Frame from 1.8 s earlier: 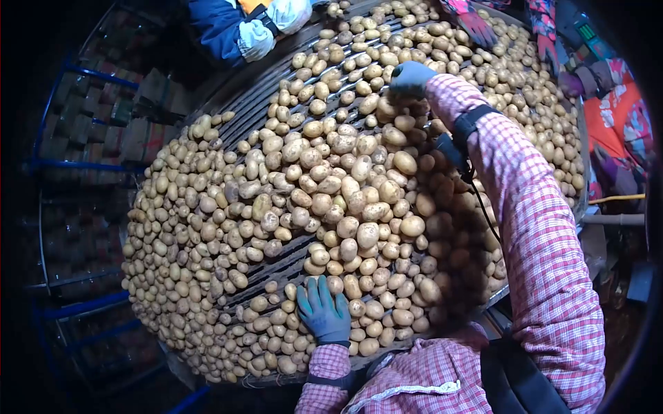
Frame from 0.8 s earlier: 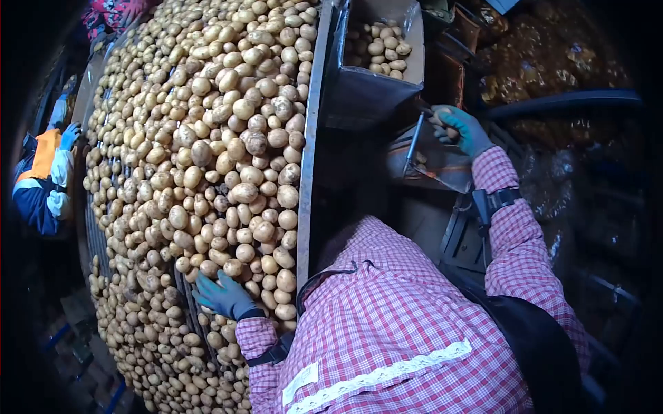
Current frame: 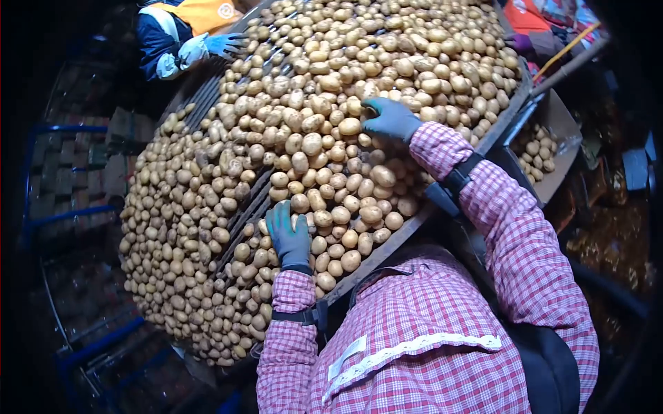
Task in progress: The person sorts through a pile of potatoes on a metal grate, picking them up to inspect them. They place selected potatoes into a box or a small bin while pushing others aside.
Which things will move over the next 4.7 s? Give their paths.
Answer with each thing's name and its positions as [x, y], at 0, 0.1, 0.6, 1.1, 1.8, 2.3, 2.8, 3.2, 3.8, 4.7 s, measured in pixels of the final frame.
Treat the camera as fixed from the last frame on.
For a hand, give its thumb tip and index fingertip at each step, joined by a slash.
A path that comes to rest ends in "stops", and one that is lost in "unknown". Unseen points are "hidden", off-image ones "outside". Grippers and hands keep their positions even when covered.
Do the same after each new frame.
round brownish potato: hidden [361, 119] [384, 115] [379, 173] [536, 215] hidden hidden hidden hidden hidden
pale oval potato: hidden hidden [320, 139] [328, 163] [539, 193] hidden hidden hidden hidden hidden
blemished tan potato: hidden hidden hidden hidden hidden hidden hidden [418, 56] [449, 94] [459, 140]
left hand: [302, 218]/[286, 203] [300, 215]/[285, 200] [323, 140]/[316, 130] [310, 147]/[327, 140] [410, 169]/[421, 161] [384, 161]/[393, 158] [321, 197]/[328, 193] [314, 191]/[311, 184] [389, 101]/[365, 85] [295, 132]/[283, 124]
right hand: [364, 123]/[364, 103] [360, 136]/[361, 122] [376, 90]/[363, 120] [360, 146]/[351, 165] [550, 196]/[536, 190] [538, 124]/[533, 116] [399, 44]/[397, 40] [398, 39]/[393, 46] [438, 74]/[424, 74] [449, 120]/[435, 128]

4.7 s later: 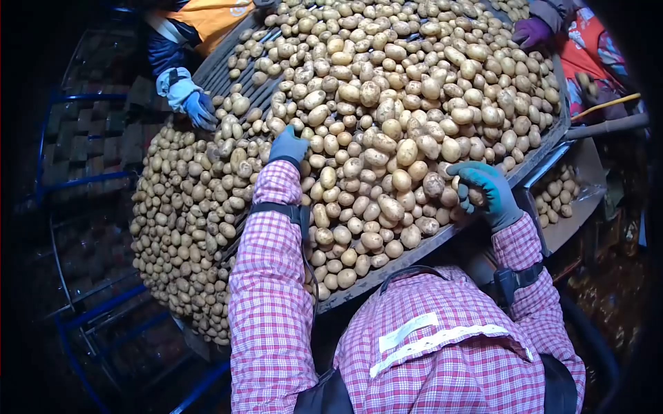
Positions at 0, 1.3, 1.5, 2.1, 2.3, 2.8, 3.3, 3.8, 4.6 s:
blemished tan potato: [474, 195] [481, 274] [498, 296] [499, 310] [534, 304] [557, 289] [530, 297] [521, 312] hidden
yellow oval potato: hidden [489, 251] [511, 279] [510, 297] [547, 293] hidden hidden hidden hidden
left hand: [308, 141]/[296, 130] [423, 239]/[428, 214] [422, 241]/[432, 219] [410, 236]/[425, 216] stops
right hand: [468, 171]/[452, 175] [494, 250]/[472, 245] [515, 279]/[501, 269] [514, 295]/[503, 290] [551, 293]/[543, 290] [581, 283]/[566, 264] [556, 288]/[537, 275] [538, 302]/[536, 297] outside/[339, 413]

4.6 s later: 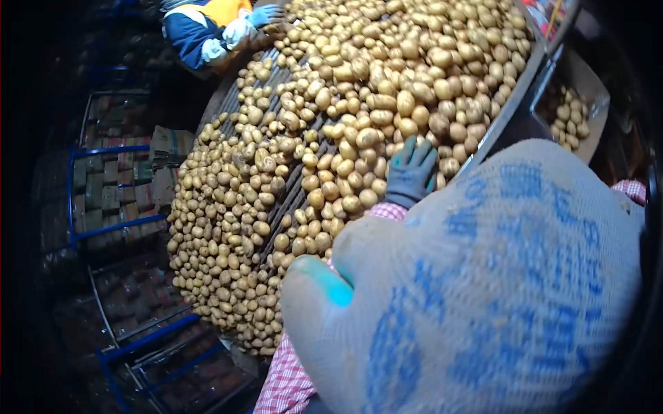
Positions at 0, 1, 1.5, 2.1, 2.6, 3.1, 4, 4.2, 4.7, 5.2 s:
left hand: [435, 175]/[435, 152] [434, 171]/[434, 149] [434, 173]/[431, 150] [337, 247]/[320, 234] [332, 231]/[303, 218] [245, 225]/[233, 229] [272, 140]/[259, 130] [231, 201]/[221, 204] [225, 206]/[220, 211] [236, 236]/[224, 235]
right hand: [378, 366]/[365, 337] [396, 358]/[368, 340] [374, 361]/[341, 344] [330, 201]/[330, 202] [330, 238]/[325, 231] [326, 164]/[329, 166] [347, 146]/[347, 159] [348, 147]/[348, 159] [353, 145]/[351, 159] [346, 149]/[347, 161]

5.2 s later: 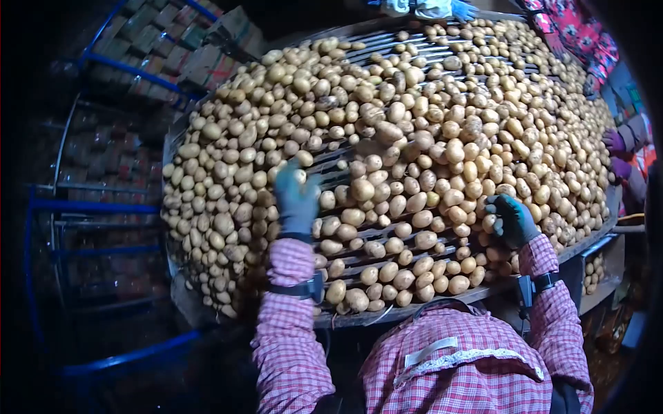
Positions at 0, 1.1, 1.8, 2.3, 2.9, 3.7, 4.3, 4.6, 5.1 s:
large pale potato: hidden hidden hidden [293, 199] [297, 208] [374, 228] [515, 229] [560, 282] [590, 337]
large spotted potato: hidden hidden hidden hidden [343, 202] [387, 201] [534, 231] [567, 274] [594, 343]
smooth tan potato: hidden hidden hidden hidden [390, 216] [454, 237] [531, 262] [559, 298] [586, 350]
left hand: [315, 178]/[296, 165] [368, 217]/[350, 195] [293, 203]/[279, 193] [304, 199]/[296, 192] [290, 191]/[297, 188] [385, 211]/[388, 182] [520, 228]/[514, 203] [555, 297]/[567, 269] [547, 298]/[548, 291]
right hand: [502, 195]/[490, 202] [503, 196]/[490, 200] [503, 196]/[490, 200] [472, 206]/[462, 204] [389, 216]/[384, 206] [444, 223]/[427, 207] [549, 234]/[531, 222] [577, 279]/[567, 263] [599, 348]/[597, 341]

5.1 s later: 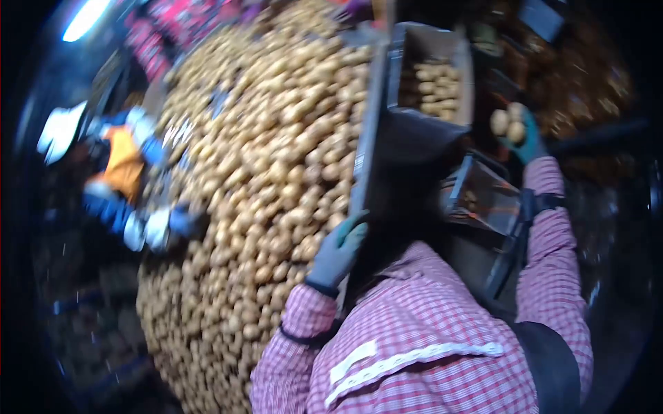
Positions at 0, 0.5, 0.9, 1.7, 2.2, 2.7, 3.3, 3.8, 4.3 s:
large round pale potato: hidden hidden [231, 328] [238, 328] [269, 290] [471, 198] hidden hidden hidden
left hand: [362, 230]/[364, 216] [303, 298]/[299, 285] [254, 359]/[248, 352] [234, 333]/[231, 320] [257, 305]/[254, 288] [313, 252]/[314, 235] [280, 278]/[279, 265] [217, 234]/[209, 229] [234, 258]/[227, 252]
right hand: [523, 110]/[511, 109] [262, 217]/[261, 217] [246, 303]/[249, 299] [240, 336]/[239, 324] [263, 291]/[267, 287] [477, 193]/[471, 188] [266, 178]/[264, 166] [264, 221]/[261, 214] [222, 227]/[216, 220]

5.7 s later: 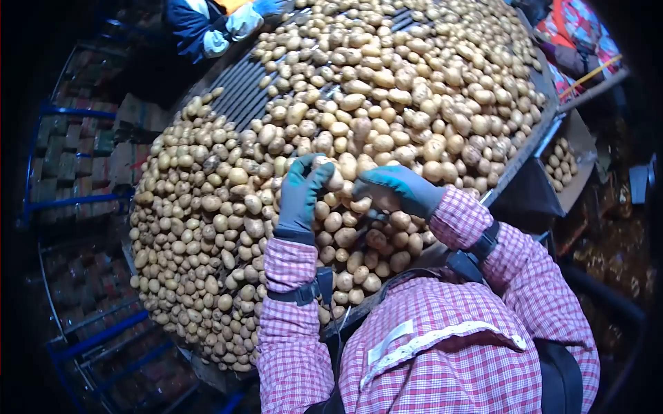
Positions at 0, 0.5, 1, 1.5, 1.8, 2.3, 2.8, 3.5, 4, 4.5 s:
pale oblong potato: [327, 174] [403, 211] [500, 199] hidden hidden hidden hidden hidden hidden hidden
brown oval potato: [385, 202] [427, 230] [507, 229] [568, 204] hidden hidden hidden hidden hidden hidden
oblong golden potato: hidden hidden hidden hidden hidden [425, 157] [491, 163] [456, 202] [490, 186] [509, 172]
smooth pale potato: hidden hidden hidden hidden hidden [348, 188] [345, 166] [334, 208] [369, 178] hidden
left hand: [327, 165]/[323, 159] [395, 186]/[394, 188] [401, 176]/[397, 152] [327, 188]/[305, 174] [364, 205]/[343, 184] [359, 192]/[349, 180] [335, 173]/[340, 152] [330, 190]/[333, 186] [373, 175]/[364, 166] [436, 112]/[433, 94]
right hand: [369, 176]/[361, 191] [411, 204]/[403, 216] [510, 207]/[493, 193] [574, 187]/[567, 182] [573, 144]/[572, 134] [424, 166]/[418, 147] [484, 139]/[472, 146] [449, 189]/[430, 188] [479, 181]/[467, 171] [503, 150]/[488, 156]

